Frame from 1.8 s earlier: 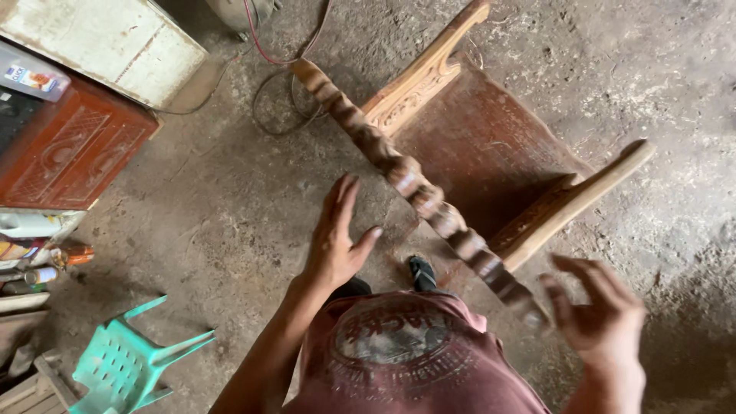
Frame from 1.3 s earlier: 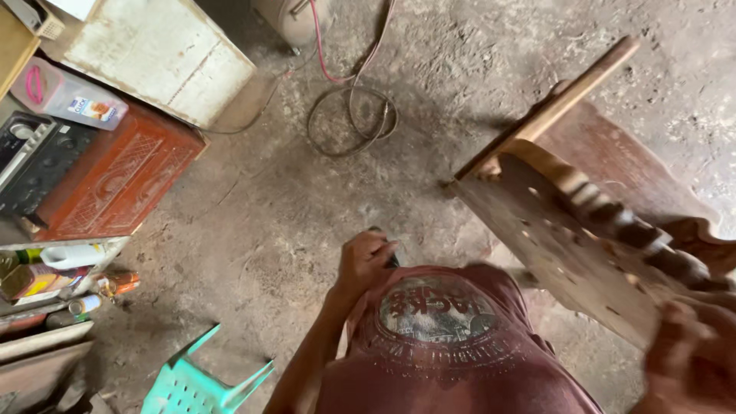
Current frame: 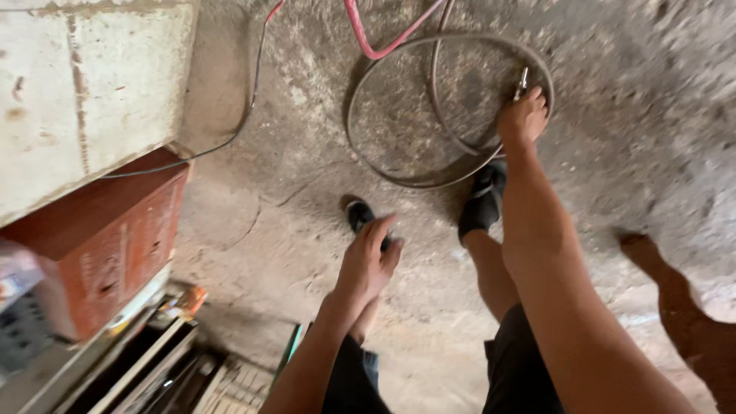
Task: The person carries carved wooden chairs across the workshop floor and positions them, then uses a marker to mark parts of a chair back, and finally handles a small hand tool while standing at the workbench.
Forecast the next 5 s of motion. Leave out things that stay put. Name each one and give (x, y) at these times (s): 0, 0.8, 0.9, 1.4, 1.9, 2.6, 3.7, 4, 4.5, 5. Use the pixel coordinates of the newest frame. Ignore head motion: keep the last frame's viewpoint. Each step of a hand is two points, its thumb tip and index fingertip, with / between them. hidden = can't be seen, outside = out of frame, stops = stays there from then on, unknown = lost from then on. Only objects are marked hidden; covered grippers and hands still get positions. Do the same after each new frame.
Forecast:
carved wooden armchair: (701, 334) (701, 334) (701, 334) (701, 334) (701, 334) outside outside outside outside outside
air hose with metal nozzle: (437, 103) (536, 33) (547, 18) (652, 94) hidden hidden outside outside outside outside
left hand: (401, 237)/(394, 208) outside outside (488, 191)/(563, 87) outside outside unknown
right hand: (514, 79)/(538, 69) outside/(660, 319) (728, 386)/(652, 370) outside outside outside outside outside outside outside

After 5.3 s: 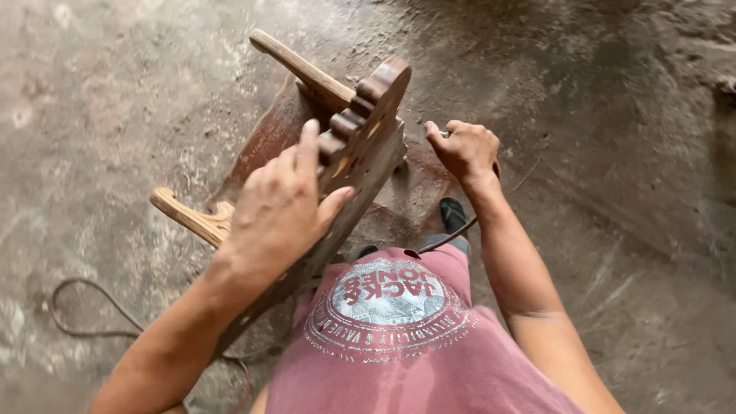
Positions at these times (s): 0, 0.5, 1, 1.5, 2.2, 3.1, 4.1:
carved wooden armchair: (322, 167) (322, 169) (309, 175) (298, 179) stops
air hose with metal nozzle: (443, 241) (380, 242) (373, 224) (312, 307) (308, 369) outside outside
left hand: (349, 195)/(305, 123) (361, 141)/(326, 148) (358, 140)/(321, 125) (374, 250)/(379, 254) outside outside outside
right hand: (427, 126)/(448, 139) (422, 119)/(424, 124) (419, 125)/(423, 127) (413, 243)/(427, 224) (388, 245)/(412, 248) (172, 387)/(197, 362) outside/(146, 412)

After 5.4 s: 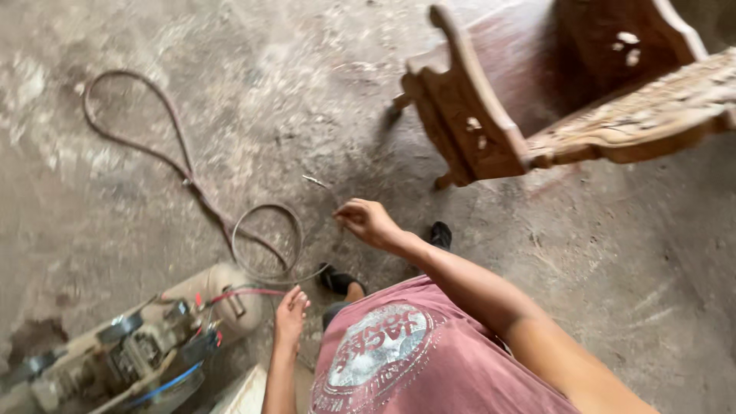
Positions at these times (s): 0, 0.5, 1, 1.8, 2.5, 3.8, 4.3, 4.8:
carved wooden armchair: (563, 92) (563, 92) (574, 82) (586, 194) (581, 290) (639, 404) (599, 317) (599, 286)
air hose with metal nozzle: (236, 236) (331, 238) stops
left hand: (307, 286)/(302, 273) (619, 177)/(606, 120) (651, 154)/(655, 126) (527, 190)/(551, 167) (601, 260)/(594, 214) outside unknown

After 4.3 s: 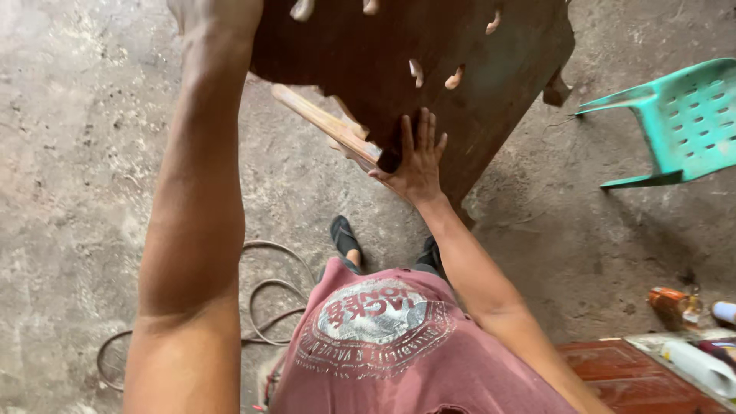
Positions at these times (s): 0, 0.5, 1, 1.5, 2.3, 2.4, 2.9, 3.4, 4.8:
carved wooden armchair: (431, 80) (387, 63) (312, 13) (273, 2) (263, 43) (268, 48) (285, 15) stops
right hand: (359, 170)/(406, 103) (314, 135)/(355, 64) (264, 101)/(290, 44) (271, 108)/(287, 54) (250, 105)/(269, 75) (242, 102)/(260, 79) (217, 144)/(234, 141) (323, 300)/(335, 302) (714, 404)/(693, 405)

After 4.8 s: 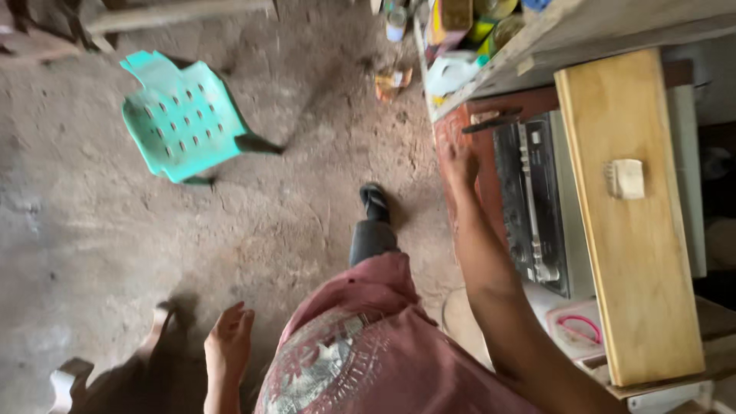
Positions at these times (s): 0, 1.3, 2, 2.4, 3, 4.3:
small knife-like scraper with dark handle: (489, 122) (320, 216) (235, 355) outside outside outside
left hand: (252, 308)/(245, 297) (253, 243)/(258, 244) outside outside outside outside
right hand: (445, 134)/(452, 143) (313, 230)/(303, 219) outside outside outside outside

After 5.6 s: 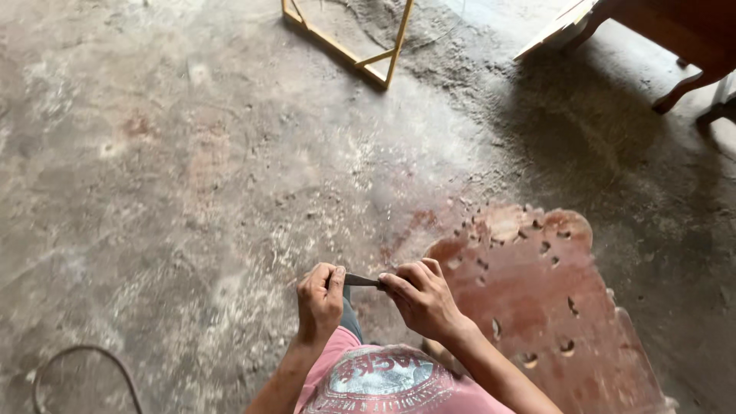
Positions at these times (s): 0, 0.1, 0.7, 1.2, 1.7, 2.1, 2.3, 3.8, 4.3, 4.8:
small knife-like scraper with dark handle: (377, 284) (379, 244) (454, 71) (524, 3) outside outside outside outside outside outside
left hand: (339, 267)/(337, 278) (344, 231)/(342, 242) (416, 49)/(403, 59) outside outside outside outside outside outside outside
right hand: (387, 290)/(383, 276) (391, 252)/(387, 237) (457, 83)/(463, 65) (525, 6)/(526, 3) outside outside outside outside outside outside

